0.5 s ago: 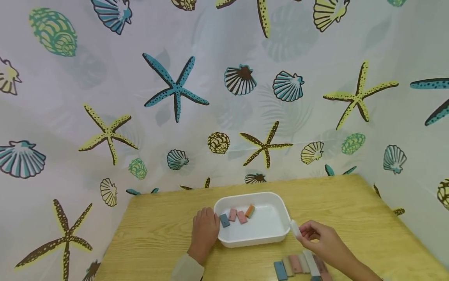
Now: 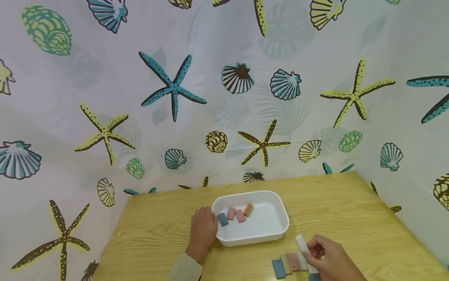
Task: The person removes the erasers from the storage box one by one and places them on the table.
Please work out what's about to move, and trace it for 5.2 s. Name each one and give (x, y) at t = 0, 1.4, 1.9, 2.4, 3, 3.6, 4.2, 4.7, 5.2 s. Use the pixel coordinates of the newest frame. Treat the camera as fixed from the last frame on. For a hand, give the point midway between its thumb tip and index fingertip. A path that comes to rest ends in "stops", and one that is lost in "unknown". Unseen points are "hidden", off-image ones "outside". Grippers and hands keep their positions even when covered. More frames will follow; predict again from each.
white eraser: (302, 244) hidden hidden hidden (303, 276) stops

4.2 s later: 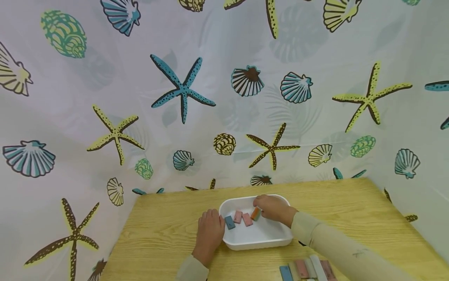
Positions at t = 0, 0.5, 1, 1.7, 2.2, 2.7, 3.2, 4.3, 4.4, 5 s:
orange and green eraser: (256, 213) (255, 214) (255, 215) (258, 212) (257, 209) (276, 225) (295, 247) hidden hidden hidden
right hand: (258, 206) (258, 208) (256, 207) (260, 209) (260, 209) (277, 227) (296, 249) unknown

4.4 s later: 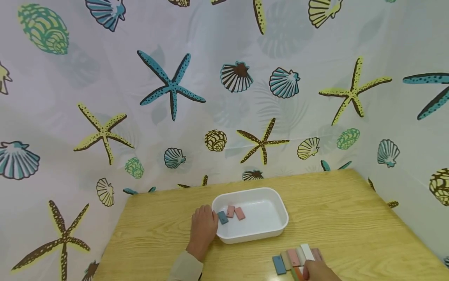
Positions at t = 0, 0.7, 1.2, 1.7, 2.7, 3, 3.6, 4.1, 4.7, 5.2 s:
pink eraser: (239, 213) (239, 213) (239, 213) (239, 213) (239, 213) (239, 213) (239, 212) (241, 206) (252, 207) (259, 214)

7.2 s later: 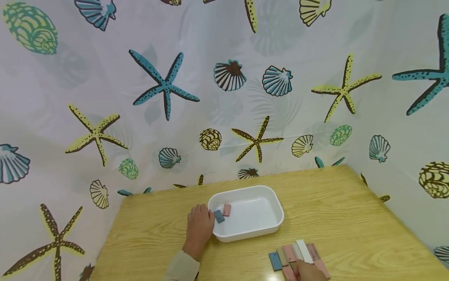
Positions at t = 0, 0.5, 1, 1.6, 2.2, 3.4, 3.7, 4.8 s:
pink eraser: (227, 210) (227, 210) (227, 210) (227, 210) (227, 210) (226, 208) (225, 208) (239, 204)
right hand: (286, 272) (288, 268) (284, 266) (270, 224) (246, 209) (228, 207) (227, 208) (241, 203)

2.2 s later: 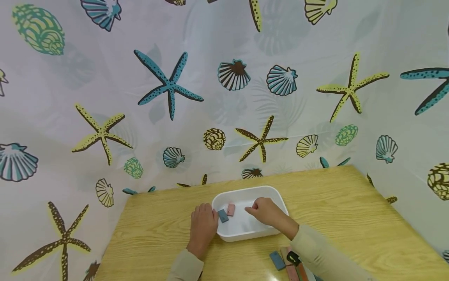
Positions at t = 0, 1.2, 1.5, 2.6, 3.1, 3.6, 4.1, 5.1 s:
pink eraser: (231, 209) (229, 208) (228, 207) (242, 204) (253, 208) (269, 222) (280, 249) (281, 277)
right hand: (250, 209) (231, 207) (230, 208) (245, 203) (254, 206) (270, 221) (280, 248) (280, 273)

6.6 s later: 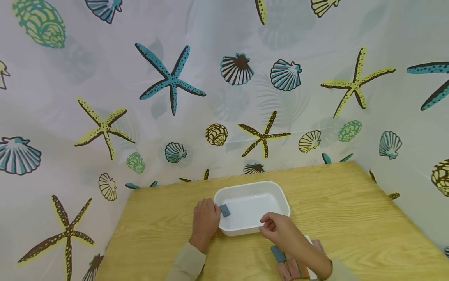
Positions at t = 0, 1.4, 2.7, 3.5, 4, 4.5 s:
blue eraser: (225, 210) (224, 209) (252, 222) (265, 254) (266, 258) hidden
right hand: (259, 221) (227, 208) (254, 222) (267, 254) (267, 256) unknown

